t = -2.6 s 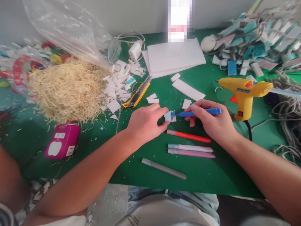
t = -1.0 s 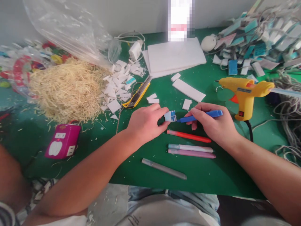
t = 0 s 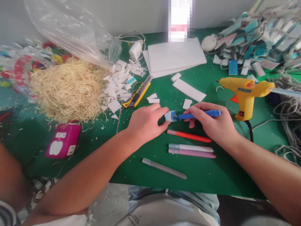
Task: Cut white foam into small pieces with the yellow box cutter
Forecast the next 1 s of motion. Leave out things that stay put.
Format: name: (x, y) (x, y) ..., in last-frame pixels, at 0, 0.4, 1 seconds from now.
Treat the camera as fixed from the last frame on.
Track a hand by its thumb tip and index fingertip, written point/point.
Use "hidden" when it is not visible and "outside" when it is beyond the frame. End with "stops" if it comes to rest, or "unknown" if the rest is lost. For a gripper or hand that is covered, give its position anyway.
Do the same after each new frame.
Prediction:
right hand: (186, 107)/(187, 118) (186, 108)/(187, 118) (182, 117)/(175, 112)

